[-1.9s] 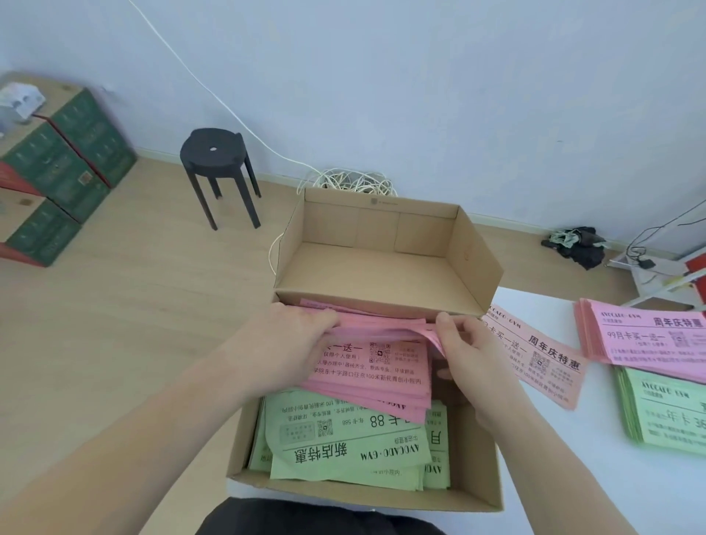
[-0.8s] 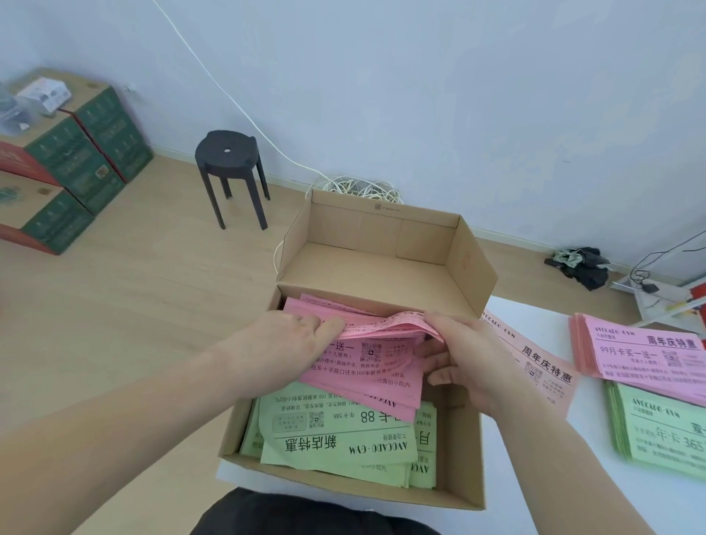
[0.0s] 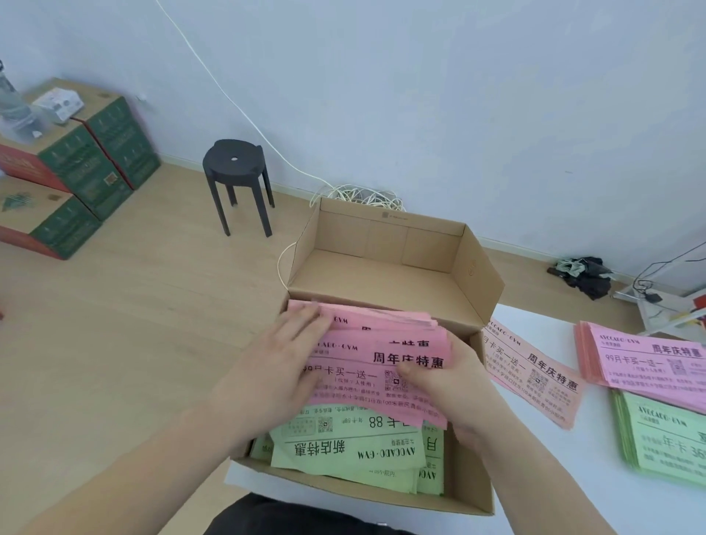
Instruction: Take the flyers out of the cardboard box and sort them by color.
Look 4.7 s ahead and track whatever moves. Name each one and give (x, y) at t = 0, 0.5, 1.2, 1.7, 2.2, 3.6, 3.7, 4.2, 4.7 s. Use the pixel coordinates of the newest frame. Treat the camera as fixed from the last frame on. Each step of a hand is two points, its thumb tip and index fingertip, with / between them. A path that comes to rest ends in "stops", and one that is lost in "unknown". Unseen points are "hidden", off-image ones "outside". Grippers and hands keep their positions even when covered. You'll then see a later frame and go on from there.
stack of pink flyers: (373, 370) (378, 352) (371, 341) (369, 340) (453, 323) (661, 365) (666, 367) (659, 364) (704, 363)
left hand: (319, 368)/(327, 315) (321, 366)/(334, 341) (327, 347)/(321, 311) (330, 352)/(330, 332) (412, 317)/(416, 299) (630, 353)/(608, 320) (644, 364)/(625, 328) (627, 380)/(625, 320) (662, 382)/(649, 339)
right hand: (398, 369)/(400, 339) (424, 363)/(427, 345) (413, 365)/(417, 338) (431, 309)/(425, 329) (500, 347)/(512, 319) outside outside outside (689, 356)/(681, 336)

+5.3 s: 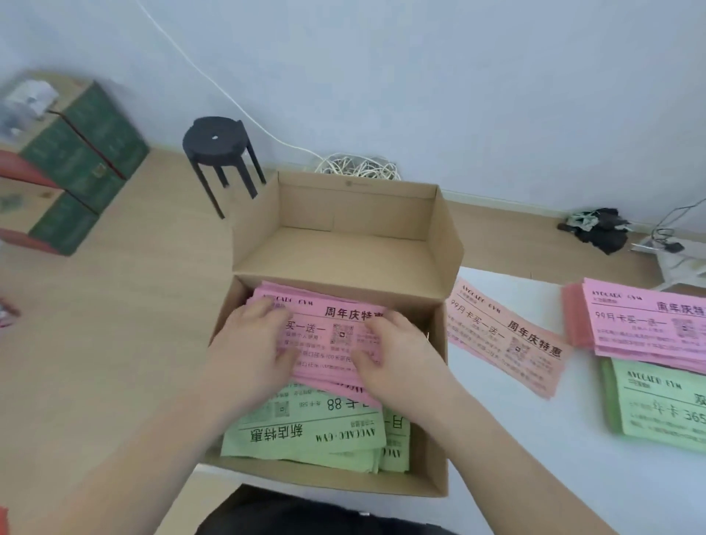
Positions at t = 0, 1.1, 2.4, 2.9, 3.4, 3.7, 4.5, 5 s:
stack of pink flyers: (322, 336) (337, 327) (332, 364) (325, 358) (331, 335) (333, 344) (324, 385) (319, 347)
stack of pink flyers: hidden hidden (291, 305) (278, 326) (266, 295) (266, 295) (266, 295) (265, 304)
left hand: (296, 346)/(291, 317) (281, 356)/(272, 343) (243, 327)/(263, 323) (236, 334)/(259, 328) (251, 359)/(264, 336) (251, 374)/(261, 346) (268, 423)/(277, 387) (237, 328)/(224, 351)
right hand: (353, 345)/(361, 320) (384, 296)/(371, 319) (372, 367)/(368, 337) (360, 356)/(357, 341) (356, 347)/(366, 295) (369, 349)/(353, 326) (380, 378)/(353, 350) (370, 347)/(348, 308)

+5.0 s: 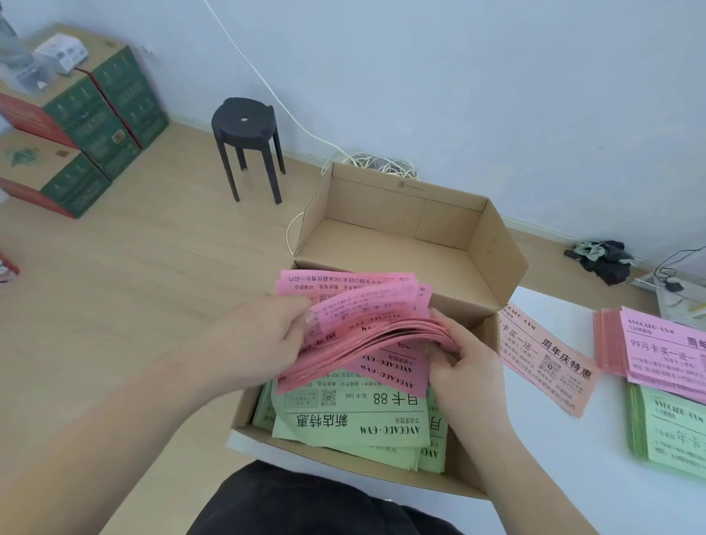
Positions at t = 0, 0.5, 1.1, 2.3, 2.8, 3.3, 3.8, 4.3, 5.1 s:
stack of pink flyers: (364, 342) (364, 342) (368, 335) (373, 341) (374, 336) (378, 325) (404, 353) (414, 356) (398, 379)
stack of pink flyers: (351, 293) (354, 291) (360, 289) (360, 289) (360, 289) (360, 289) (360, 289) (371, 298) (356, 307)
left hand: (306, 313)/(294, 335) (327, 309)/(336, 277) (317, 300)/(311, 318) (338, 355)/(330, 333) (315, 325)/(317, 318) (317, 324)/(327, 309) (335, 336)/(347, 320) (307, 303)/(327, 277) (367, 416)/(367, 340)
right hand: (431, 348)/(416, 307) (430, 351)/(410, 330) (439, 350)/(436, 346) (437, 337)/(434, 314) (442, 340)/(444, 322) (425, 328)/(438, 313) (473, 355)/(474, 343) (491, 377)/(495, 367) (448, 375)/(470, 337)

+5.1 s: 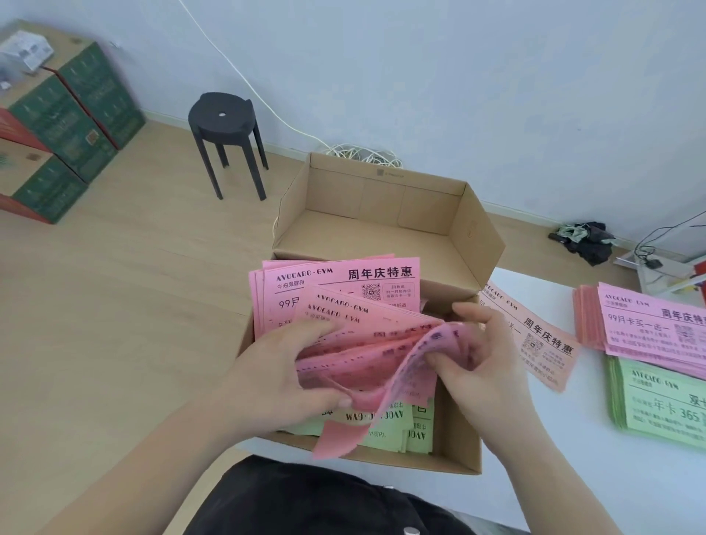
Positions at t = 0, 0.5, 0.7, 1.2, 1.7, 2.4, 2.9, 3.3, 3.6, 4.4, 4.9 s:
stack of pink flyers: (381, 364) (367, 384) (368, 388) (368, 384) (366, 377) (340, 395) (337, 399) (338, 402) (342, 416) (354, 393) (329, 417)
left hand: (351, 402)/(348, 327) (319, 386)/(317, 376) (317, 380)/(333, 370) (344, 391)/(355, 372) (333, 379)/(352, 348) (311, 401)/(327, 360) (301, 429)/(310, 411) (294, 413)/(300, 393) (302, 431)/(293, 424) (303, 406)/(303, 386) (297, 414)/(326, 329)
right hand: (430, 357)/(449, 318) (432, 388)/(425, 369) (421, 409)/(406, 378) (394, 411)/(401, 339) (389, 405)/(405, 369) (350, 383)/(368, 379) (389, 365)/(409, 408) (378, 385)/(374, 381) (372, 402)/(367, 407) (381, 362)/(383, 347) (372, 421)/(342, 397)

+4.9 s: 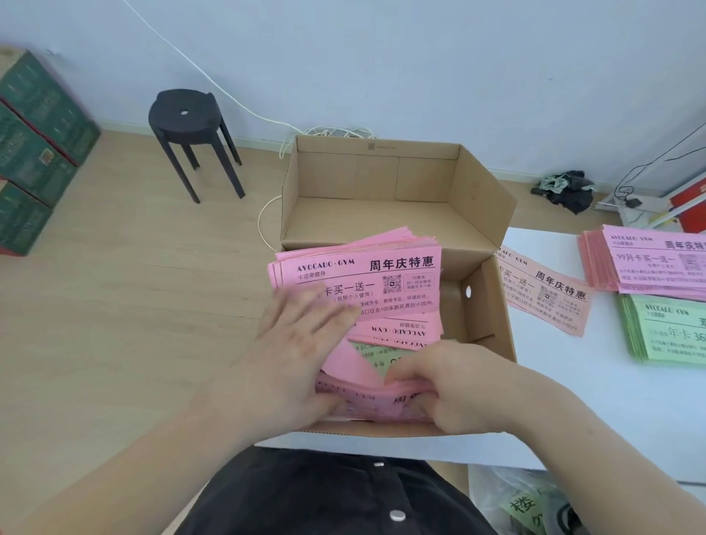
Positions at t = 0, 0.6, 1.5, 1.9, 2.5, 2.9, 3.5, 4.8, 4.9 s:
stack of pink flyers: (373, 399) (388, 305) (654, 320) (660, 399) (681, 344) (703, 264) (673, 252) (668, 260) (668, 260)
left hand: (341, 402)/(352, 313) (334, 334)/(338, 312) (622, 323)/(649, 309) (619, 393)/(620, 375) (662, 324)/(673, 320) (679, 253)/(686, 252) (647, 245)/(651, 238) (630, 313)/(635, 309) (544, 314)/(553, 311)
right hand: (417, 396)/(381, 377) (433, 312)/(440, 294) outside outside outside outside outside (614, 273)/(599, 267) (565, 289)/(550, 287)

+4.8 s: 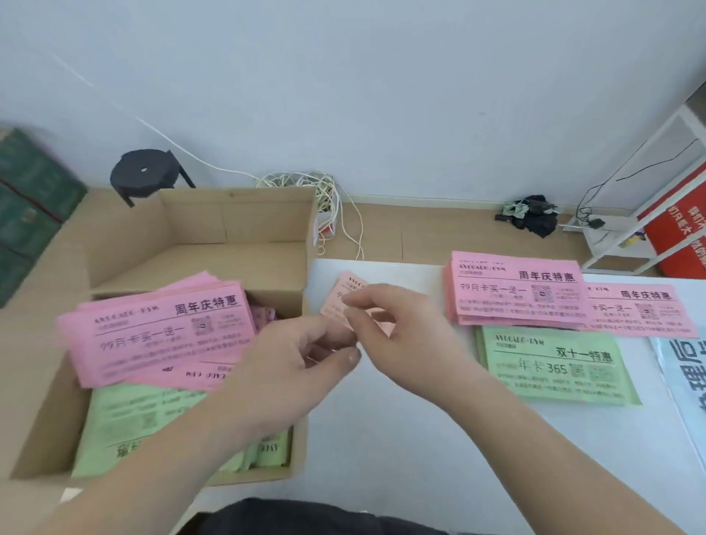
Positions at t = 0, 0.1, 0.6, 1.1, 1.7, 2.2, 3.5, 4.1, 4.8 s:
stack of pink flyers: (160, 329) (160, 329) (222, 326) (230, 355) (215, 403) (239, 370) (171, 360) (192, 351) (238, 339)
single pink flyer: hidden hidden hidden (144, 317) (138, 334) (177, 337) (56, 292) (68, 277) (157, 308)
left hand: (357, 352)/(361, 348) (277, 357)/(286, 353) (112, 365)/(126, 304) (93, 370)/(86, 347) (81, 326)/(99, 335) (122, 361)/(144, 307) (38, 286)/(36, 245) (56, 251)/(48, 246) (92, 349)/(94, 345)
right hand: (356, 311)/(343, 305) (289, 330)/(274, 329) (207, 327)/(229, 299) (222, 368)/(189, 355) (227, 384)/(206, 375) (218, 362)/(185, 354) (100, 330)/(76, 335) (139, 329)/(105, 326) (204, 335)/(205, 298)

